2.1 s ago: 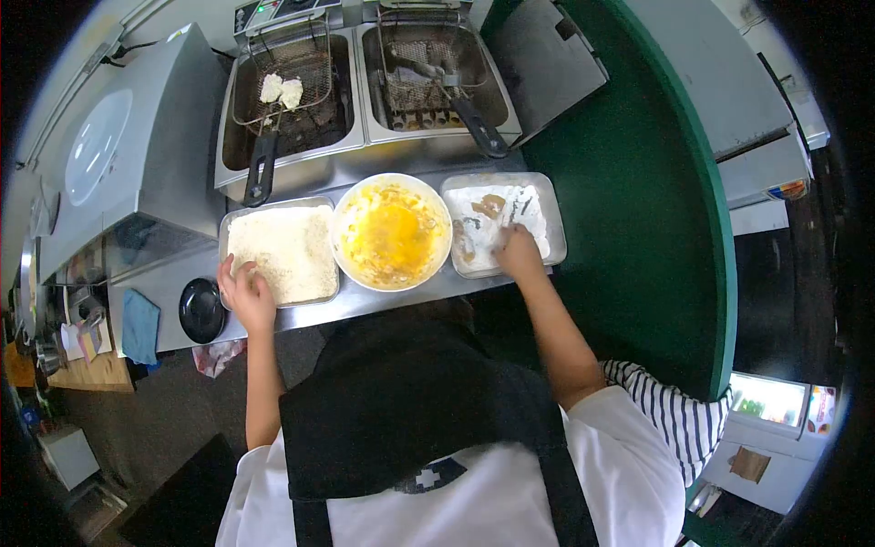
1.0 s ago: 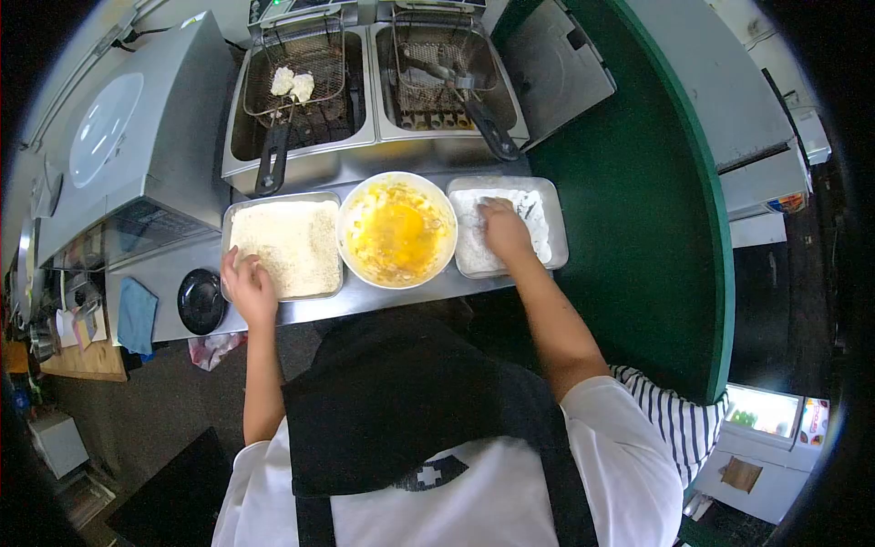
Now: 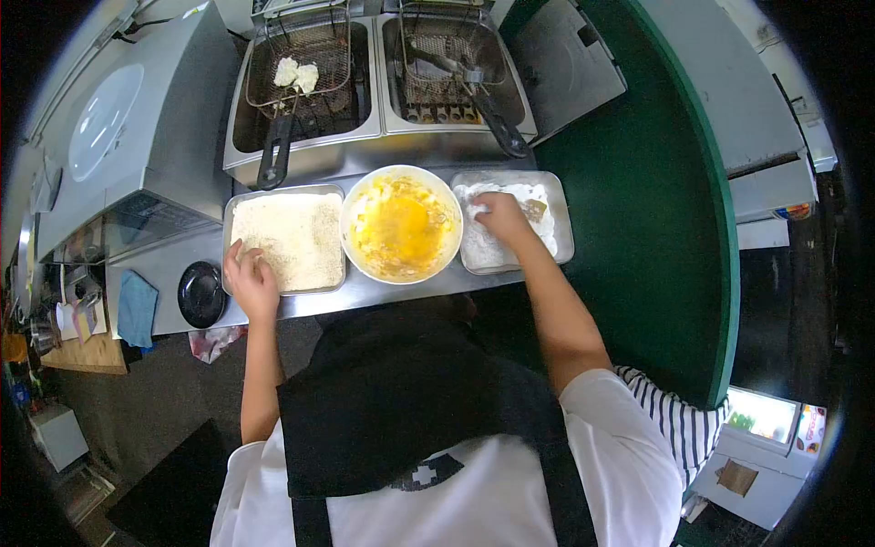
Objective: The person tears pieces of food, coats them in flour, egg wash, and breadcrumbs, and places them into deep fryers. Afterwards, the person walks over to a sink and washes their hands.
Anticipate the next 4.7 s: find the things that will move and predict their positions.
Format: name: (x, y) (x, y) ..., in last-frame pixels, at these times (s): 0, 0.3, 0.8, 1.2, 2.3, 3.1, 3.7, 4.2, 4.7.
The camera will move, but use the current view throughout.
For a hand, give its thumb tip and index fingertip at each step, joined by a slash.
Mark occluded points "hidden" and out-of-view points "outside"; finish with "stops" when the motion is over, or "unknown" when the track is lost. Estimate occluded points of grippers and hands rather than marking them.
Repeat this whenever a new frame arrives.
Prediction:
small strip of meat: (476, 211) (490, 226) (495, 214) (504, 234) (499, 232) (426, 195) (370, 237) (386, 221) (388, 223)
right hand: (479, 220)/(472, 203) (496, 240)/(487, 224) (497, 223)/(496, 205) (508, 242)/(499, 224) (496, 247)/(497, 227) (438, 198)/(447, 181) (371, 243)/(372, 230) (393, 229)/(382, 208) (384, 237)/(380, 215)

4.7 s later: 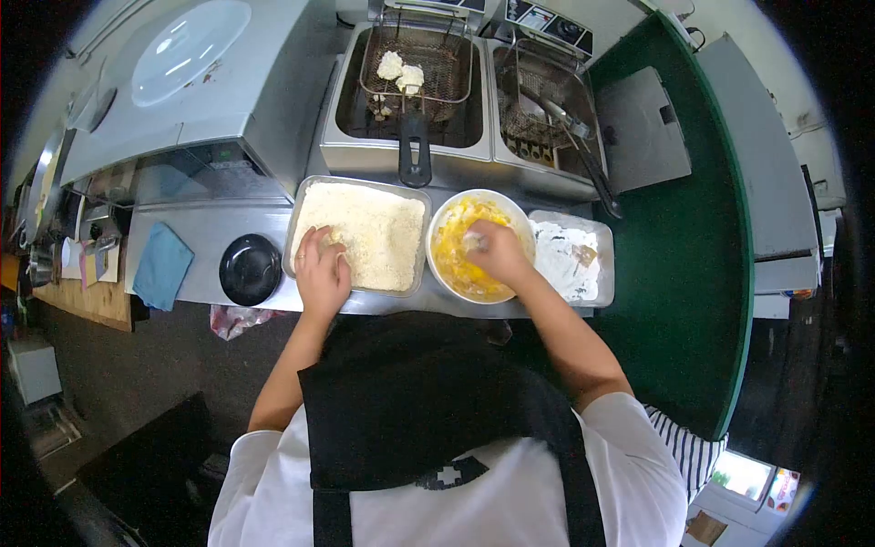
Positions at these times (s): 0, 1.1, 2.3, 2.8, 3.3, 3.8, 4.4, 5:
small strip of meat: (472, 242) (465, 247) (503, 222) (512, 230) (356, 247) stops
left hand: (340, 259)/(341, 251) (341, 261)/(342, 253) (294, 263)/(297, 256) (278, 253)/(280, 245) (276, 263)/(279, 253) (265, 293)/(258, 282) (284, 401)/(276, 396) (218, 442)/(212, 438)
right hand: (471, 255)/(469, 234) (469, 251)/(468, 238) (515, 230)/(521, 215) (527, 238)/(535, 220) (376, 247)/(378, 227) (347, 238)/(342, 223) (354, 220)/(350, 202) (238, 356)/(232, 347)

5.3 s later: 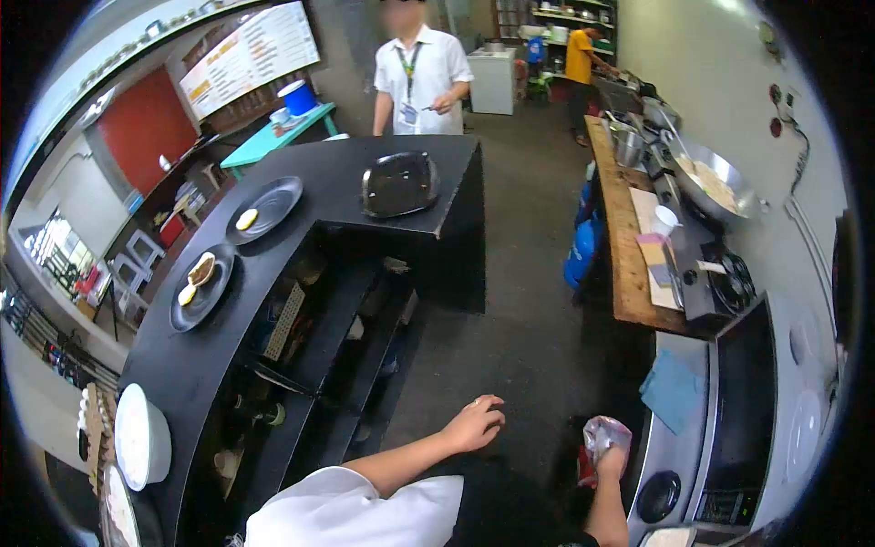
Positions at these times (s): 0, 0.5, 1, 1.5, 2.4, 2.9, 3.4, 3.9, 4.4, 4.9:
left hand: (497, 428)/(500, 422) (486, 414)/(488, 408) (503, 406)/(506, 399) (503, 405)/(505, 397) (583, 475)/(592, 465) (554, 520)/(560, 510) (566, 506)/(572, 496) (559, 488)/(565, 478) (557, 494)/(564, 484) (558, 500)/(564, 491)
right hand: (608, 448)/(609, 447) (607, 441)/(600, 443) (609, 437)/(601, 432) (611, 433)/(603, 427) outside/(684, 546) (655, 540)/(675, 528) outside (659, 538)/(685, 521) (651, 545)/(671, 540) outside

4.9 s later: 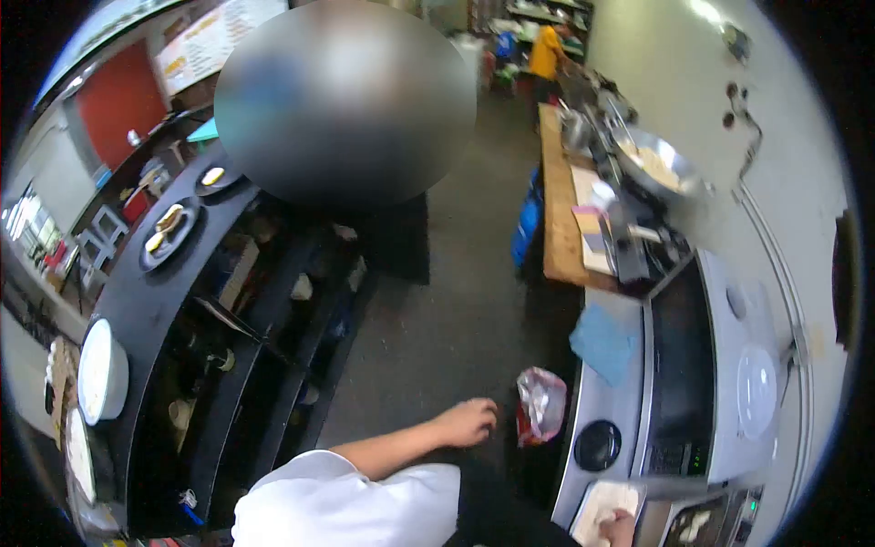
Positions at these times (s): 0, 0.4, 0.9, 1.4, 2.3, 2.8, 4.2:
left hand: (486, 434)/(492, 425) (496, 434)/(504, 425) (511, 445)/(519, 437) (500, 441)/(505, 434) (497, 432)/(502, 424) (501, 437)/(507, 430) (504, 458)/(511, 452)
right hand: (602, 522)/(613, 512) (592, 527)/(603, 514) (601, 509)/(612, 497) (597, 533)/(604, 522) (591, 512)/(612, 507) (622, 534)/(625, 528) (592, 533)/(604, 531)

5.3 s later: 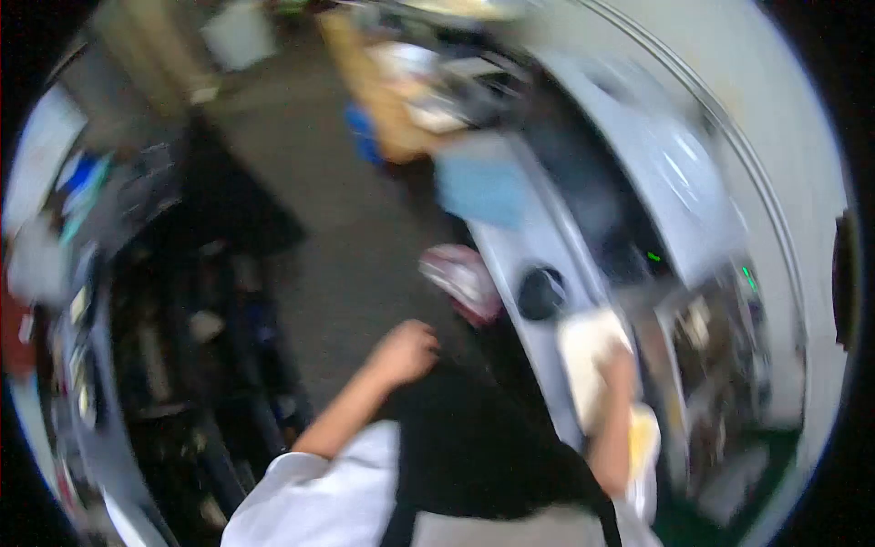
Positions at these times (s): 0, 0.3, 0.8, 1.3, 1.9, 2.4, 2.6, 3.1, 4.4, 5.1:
small strip of meat: hidden hidden hidden hidden (616, 347) (731, 327) (733, 334) (703, 345) stops
small strip of meat: (632, 510) (632, 510) (632, 510) (632, 510) (632, 510) (632, 510) (632, 510) hidden (635, 514) (626, 492)
left hand: (430, 355)/(433, 346) (406, 341)/(407, 331) unknown
right hand: (597, 361)/(614, 340) (582, 344)/(597, 327) unknown

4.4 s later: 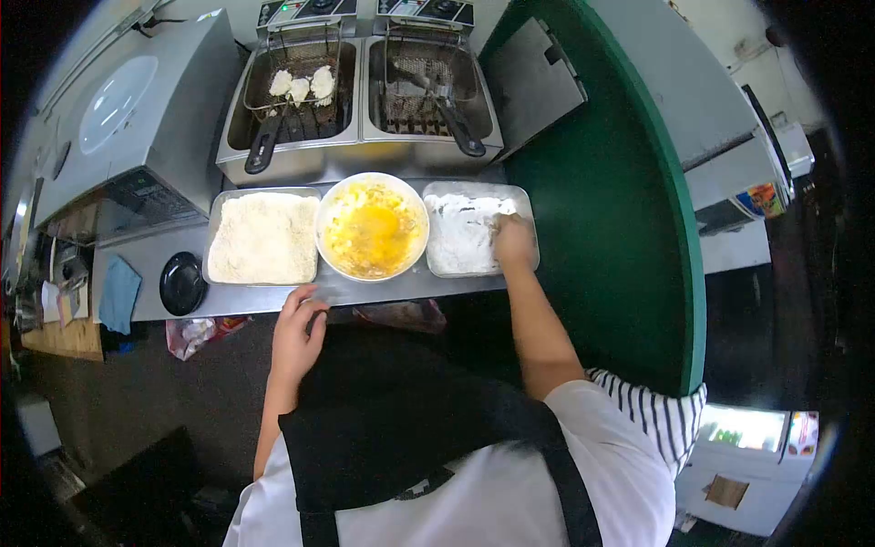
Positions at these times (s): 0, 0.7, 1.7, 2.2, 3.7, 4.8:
small strip of meat: (500, 223) (462, 227) (460, 221) (450, 234) (347, 241) (352, 240)
left hand: (320, 318)/(321, 310) (324, 322)/(324, 311) (311, 319)/(310, 312) (318, 319)/(318, 311) (260, 337)/(258, 330) (262, 325)/(261, 316)
right hand: (499, 232)/(498, 220) (470, 240)/(484, 225) (459, 233)/(462, 215) (450, 248)/(447, 229) (356, 245)/(352, 231) (367, 247)/(358, 228)

